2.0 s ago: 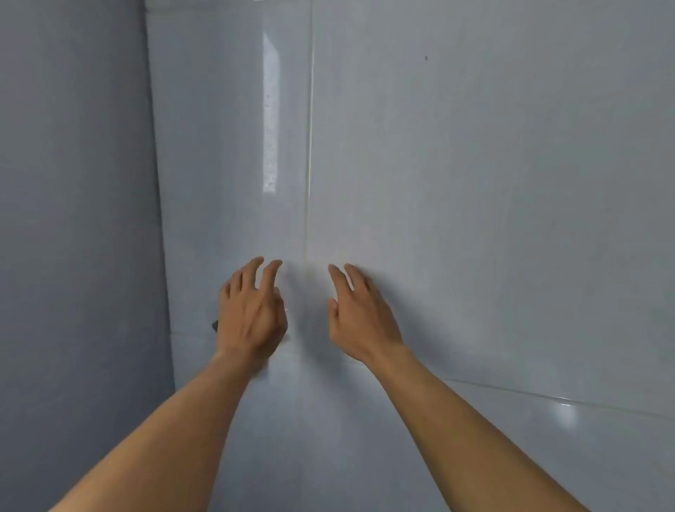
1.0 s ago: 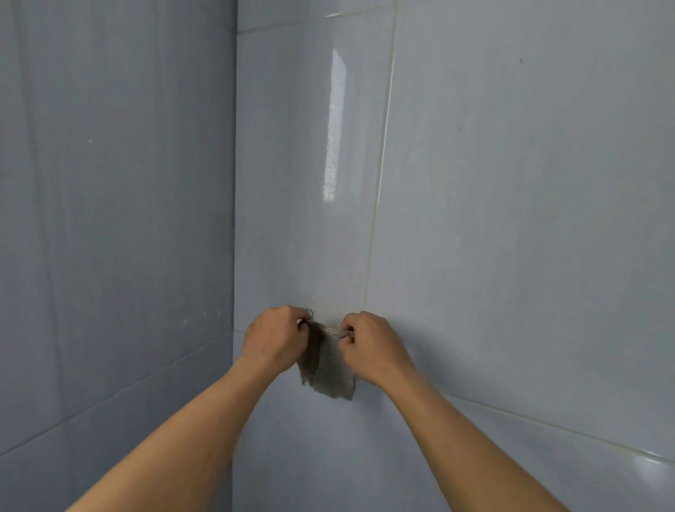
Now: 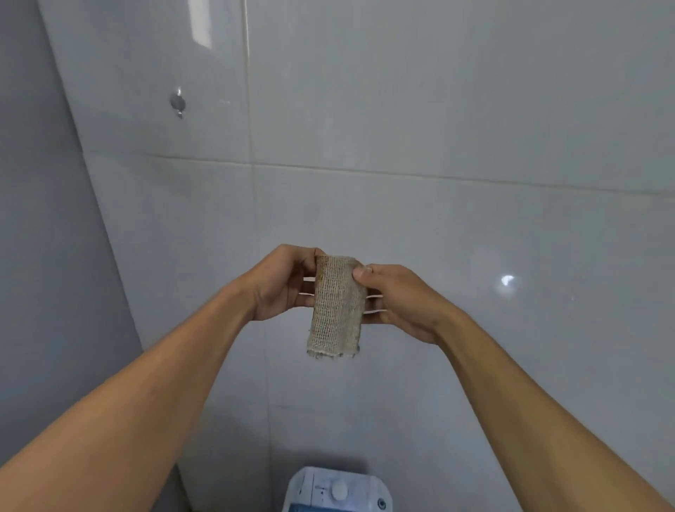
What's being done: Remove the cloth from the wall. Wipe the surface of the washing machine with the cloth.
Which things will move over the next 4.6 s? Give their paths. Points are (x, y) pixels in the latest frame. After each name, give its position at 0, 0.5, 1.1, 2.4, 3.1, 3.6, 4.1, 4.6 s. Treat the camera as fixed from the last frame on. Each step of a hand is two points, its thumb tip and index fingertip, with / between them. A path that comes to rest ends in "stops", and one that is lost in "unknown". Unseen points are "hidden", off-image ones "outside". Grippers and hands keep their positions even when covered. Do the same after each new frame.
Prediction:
beige woven cloth: (337, 306) (355, 478) outside outside (312, 478) outside (306, 488) (293, 496)
left hand: (314, 274)/(328, 273) (350, 415)/(359, 407) (328, 510)/(332, 506) outside outside outside outside outside
right hand: (355, 273)/(343, 289) (363, 441)/(353, 433) outside outside (303, 507)/(310, 467) outside/(315, 508) (307, 511)/(304, 475) outside/(287, 482)

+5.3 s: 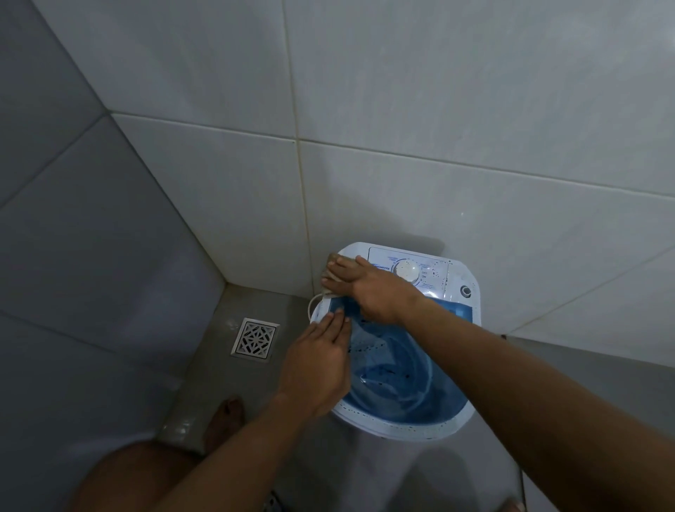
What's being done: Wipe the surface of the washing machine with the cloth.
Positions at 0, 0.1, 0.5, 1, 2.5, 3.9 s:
beige woven cloth: (335, 272) (338, 264) (340, 265) (353, 265) (436, 295) (414, 257)
left hand: (342, 354)/(343, 328) (343, 354)/(343, 328) (342, 353)/(343, 329) (345, 354)/(344, 329) (375, 317)/(371, 289) (376, 318)/(369, 297)
right hand: (359, 297)/(322, 270) (359, 286)/(327, 258) (355, 293)/(328, 265) (359, 297)/(338, 264) (435, 333)/(432, 281) (418, 284)/(405, 244)

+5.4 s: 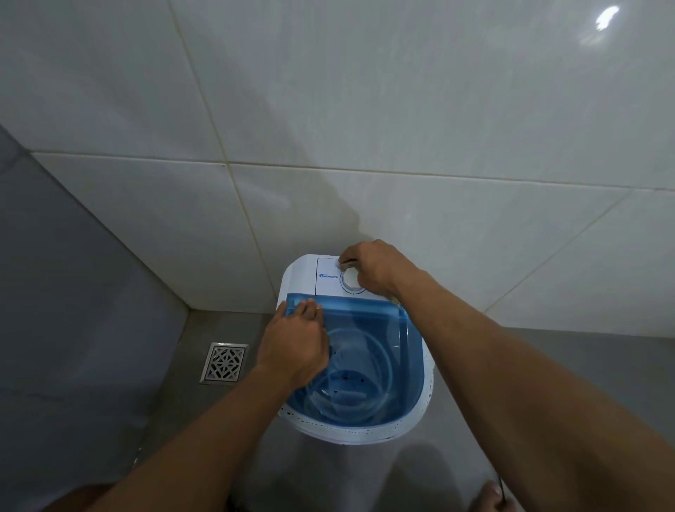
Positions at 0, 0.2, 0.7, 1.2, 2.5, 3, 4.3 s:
beige woven cloth: (348, 263) (354, 260) (385, 263) (389, 272) (409, 302) (405, 275) (401, 292)
right hand: (364, 271)/(341, 261) (366, 274)/(345, 262) (385, 292)/(371, 266) (390, 309)/(378, 268) (395, 335)/(393, 293) (418, 293)/(400, 272) (384, 314)/(377, 272)

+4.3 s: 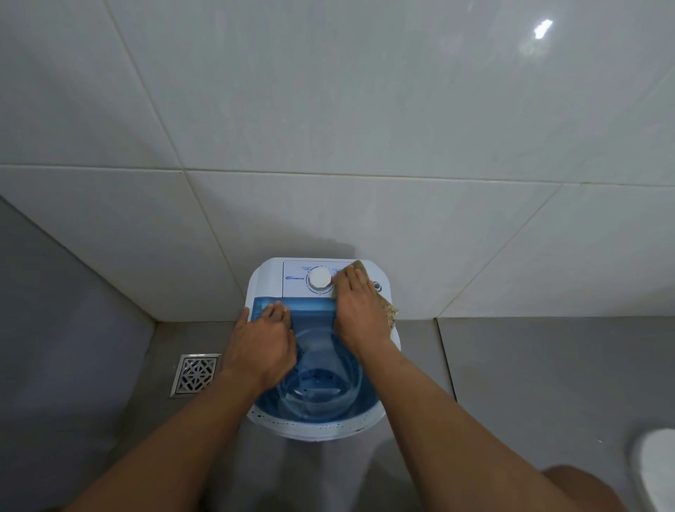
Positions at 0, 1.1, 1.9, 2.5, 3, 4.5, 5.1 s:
beige woven cloth: (365, 289) (358, 294) (355, 312) (363, 308) (367, 328) (362, 325) (376, 356)
left hand: (292, 326)/(286, 305) (291, 326)/(285, 305) (279, 330)/(285, 303) (275, 334)/(285, 301) stops
right hand: (349, 311)/(342, 271) (353, 330)/(341, 289) (348, 337)/(346, 290) (365, 337)/(363, 290) (371, 358)/(372, 308) (367, 351)/(361, 307) (369, 382)/(380, 341)

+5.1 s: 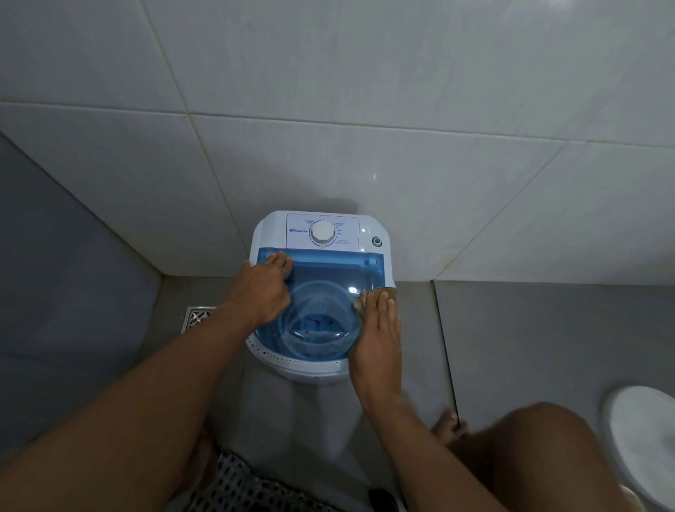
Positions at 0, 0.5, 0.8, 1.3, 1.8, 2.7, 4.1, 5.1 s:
beige woven cloth: (373, 304) (347, 310) (319, 308) (309, 331) (342, 336) (319, 330) (322, 314) (367, 306)
left hand: (282, 283)/(287, 252) (279, 283)/(287, 254) (286, 268)/(288, 252) (286, 268)/(286, 252) (287, 270)/(286, 253) (287, 271)/(286, 254) stops
right hand: (366, 327)/(378, 291) (340, 336)/(330, 292) (299, 333)/(291, 291) (305, 360)/(279, 339) (318, 341)/(313, 331) (304, 362)/(284, 332) (328, 329)/(316, 305) (365, 322)/(372, 288)

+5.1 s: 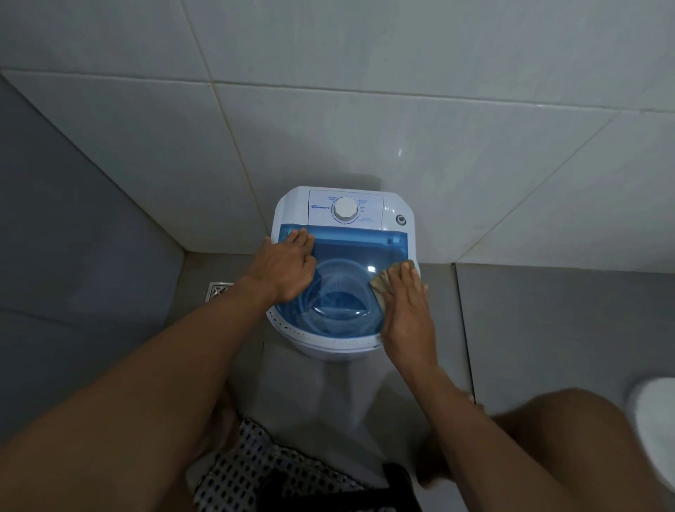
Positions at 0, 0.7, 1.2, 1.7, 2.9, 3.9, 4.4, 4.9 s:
beige woven cloth: (390, 286) (332, 319) (347, 331) (386, 300) (410, 286) (382, 272) (336, 293) (302, 280)
left hand: (311, 254)/(310, 230) (312, 255)/(309, 231) (312, 255)/(310, 230) (311, 256)/(310, 231) (312, 254)/(311, 230) (312, 242)/(311, 228) (309, 227)/(297, 246) (313, 221)/(305, 235)
right hand: (388, 302)/(396, 267) (315, 339)/(301, 311) (357, 356)/(326, 327) (387, 321)/(389, 282) (411, 310)/(413, 278) (371, 287)/(371, 248) (302, 305)/(292, 279) (272, 307)/(262, 296)

